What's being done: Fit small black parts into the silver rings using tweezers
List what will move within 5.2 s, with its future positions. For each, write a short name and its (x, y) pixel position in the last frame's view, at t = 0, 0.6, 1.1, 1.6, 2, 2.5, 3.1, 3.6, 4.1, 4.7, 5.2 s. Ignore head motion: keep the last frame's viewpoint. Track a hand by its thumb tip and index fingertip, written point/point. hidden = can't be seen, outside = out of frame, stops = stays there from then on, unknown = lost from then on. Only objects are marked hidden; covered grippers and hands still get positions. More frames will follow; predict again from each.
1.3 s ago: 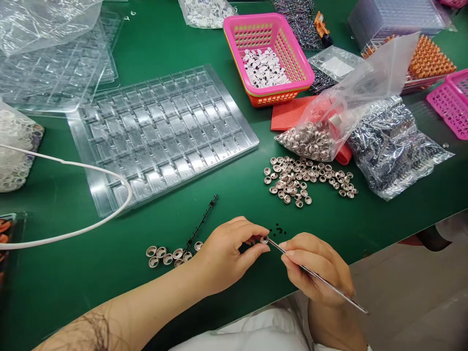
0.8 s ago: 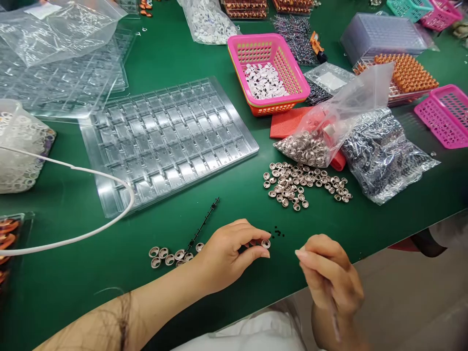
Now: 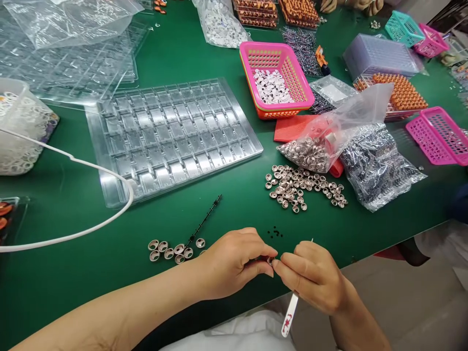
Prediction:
metal tweezers: (297, 291) (294, 295) (294, 302) (296, 308) (295, 301) (291, 300) (292, 301) (293, 288) (299, 292) (290, 298) (296, 308)
silver ring: (270, 260) (271, 264) (272, 267) (271, 271) (271, 267) (271, 265) (271, 267) (272, 257) (273, 261) (272, 268) (273, 273)
left hand: (279, 273)/(281, 262) (274, 269)/(281, 265) (275, 270)/(283, 269) (275, 271)/(283, 274) (273, 269)/(283, 270) (274, 269)/(282, 269) (273, 268)/(282, 269) (275, 263)/(278, 258) (277, 271)/(280, 262) (278, 275)/(284, 271) (278, 279)/(284, 278)
right hand: (287, 273)/(275, 268) (293, 280)/(273, 273) (297, 290)/(272, 282) (295, 295)/(271, 287) (301, 292)/(272, 282) (297, 289)/(273, 278) (292, 288)/(269, 280) (285, 266)/(277, 262) (288, 267)/(281, 266) (292, 283)/(272, 275) (297, 293)/(272, 285)

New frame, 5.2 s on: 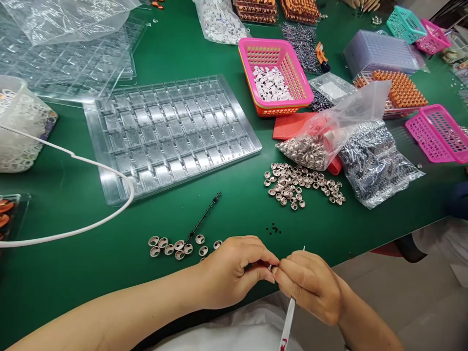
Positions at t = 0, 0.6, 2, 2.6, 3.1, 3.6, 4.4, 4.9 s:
metal tweezers: (292, 301) (308, 288) (318, 266) (293, 281) (291, 292) (286, 299) (359, 248) (356, 242)
silver ring: (271, 268) (273, 258) (273, 255) (270, 251) (270, 258) (271, 265) hidden hidden
left hand: (276, 273)/(282, 273) (277, 269)/(278, 260) (276, 265)/(279, 257) (272, 257)/(277, 250) (274, 265)/(280, 260) (273, 271)/(279, 268) (265, 226)/(267, 221) (296, 208)/(293, 210)
right hand: (294, 287)/(270, 280) (290, 261)/(290, 261) (301, 239)/(306, 238) (277, 257)/(271, 258) (275, 265)/(270, 266) (277, 272)/(271, 279) (371, 244)/(337, 230) (371, 240)/(340, 234)

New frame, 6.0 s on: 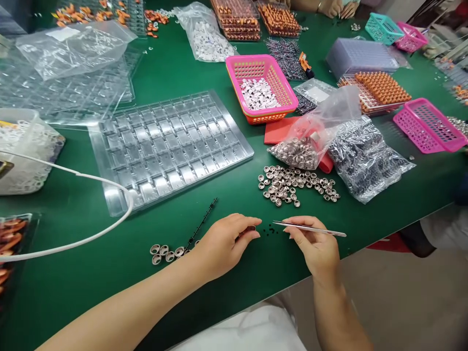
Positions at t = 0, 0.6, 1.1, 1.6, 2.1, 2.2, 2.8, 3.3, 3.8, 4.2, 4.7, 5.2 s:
metal tweezers: (309, 228) (310, 231) (307, 231) (305, 233) (305, 236) (304, 236) (302, 235) (302, 237) (301, 236) stops
left hand: (255, 231)/(263, 224) (252, 226)/(259, 218) (251, 224)/(257, 217) (250, 224)/(258, 216) (251, 226)/(258, 218) (255, 235)/(262, 230) (257, 256)/(262, 262) (256, 257)/(262, 263) (253, 261)/(263, 258) (252, 261)/(260, 259) (250, 266)/(260, 258) (250, 267)/(260, 255)
right hand: (290, 227)/(290, 223) (289, 230)/(289, 227) (288, 230)/(286, 230) (286, 231)/(284, 231) (286, 236)/(283, 235) (286, 236)/(284, 234) (284, 236)/(282, 235) (284, 237)/(282, 236) (283, 236)/(281, 235) stops

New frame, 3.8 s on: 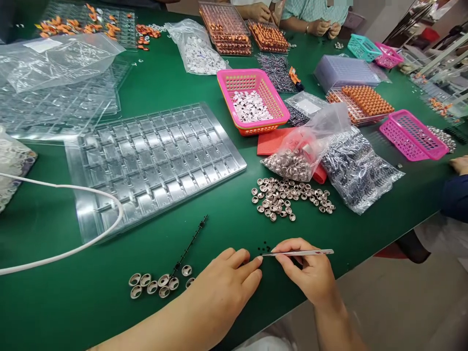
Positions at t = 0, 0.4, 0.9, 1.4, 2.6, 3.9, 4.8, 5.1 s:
metal tweezers: (298, 253) (296, 252) (297, 254) (294, 254) (305, 268) (301, 267) stops
left hand: (247, 285)/(258, 281) (246, 285)/(255, 282) (243, 292)/(254, 281) (244, 293)/(254, 278) (247, 262)/(254, 260) (245, 252)/(252, 242) stops
right hand: (279, 254)/(276, 253) (278, 253)/(274, 252) (278, 254)/(275, 252) (277, 255)/(273, 253) (281, 263)/(279, 259) (278, 263)/(277, 258) stops

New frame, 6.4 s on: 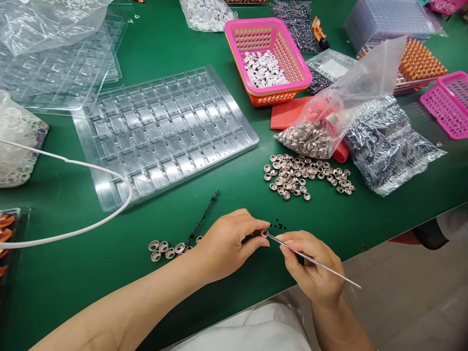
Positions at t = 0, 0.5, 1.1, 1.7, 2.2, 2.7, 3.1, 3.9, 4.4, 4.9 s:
metal tweezers: (314, 261) (312, 264) (312, 273) (307, 282) (301, 292) (299, 296) (302, 302) (298, 303) (293, 296) (299, 307)
silver ring: (264, 233) (264, 232) (264, 232) (270, 245) (272, 256) (273, 262) (274, 266) (274, 265) (274, 262) (275, 267)
small black part: (265, 233) (265, 233) (265, 233) (271, 246) (273, 257) hidden hidden hidden hidden hidden
left hand: (269, 240)/(272, 229) (269, 239)/(272, 228) (267, 239)/(271, 228) (279, 261)/(279, 245) (284, 278)/(282, 258) (287, 282)/(284, 267) (287, 284)/(286, 270) (287, 281)/(286, 269) (281, 270)/(286, 268) (280, 273)/(288, 274)
right hand: (284, 249)/(285, 247) (283, 250)/(284, 248) (284, 254)/(285, 252) (291, 259)/(285, 255) (286, 263)/(276, 262) (288, 272)/(275, 269) (298, 283)/(275, 275) (296, 282)/(274, 279) (296, 281)/(274, 273) (306, 293)/(276, 283)

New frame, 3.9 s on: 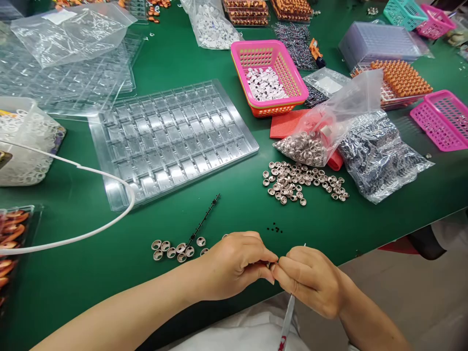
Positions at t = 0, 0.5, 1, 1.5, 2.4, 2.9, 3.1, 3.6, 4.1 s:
metal tweezers: (292, 301) (288, 295) (292, 305) (293, 306) (302, 285) (300, 286) (300, 288) (297, 298) (300, 305)
silver ring: (271, 265) (270, 262) (271, 267) (270, 270) (271, 255) (272, 255) (272, 257) (272, 266) (272, 271)
left hand: (282, 280)/(281, 270) (277, 270)/(281, 269) (276, 273)/(283, 274) (274, 272)/(284, 277) (276, 265)/(279, 255) (276, 268)/(279, 255) (277, 270)/(279, 258) (280, 275)/(282, 273) (279, 275)/(284, 279)
right hand: (290, 281)/(270, 279) (291, 281)/(270, 273) (299, 291)/(272, 283) (298, 295)/(270, 284) (287, 253)/(285, 250) (286, 259)/(282, 258) (286, 262)/(278, 263) (287, 276)/(274, 273) (294, 287)/(272, 284)

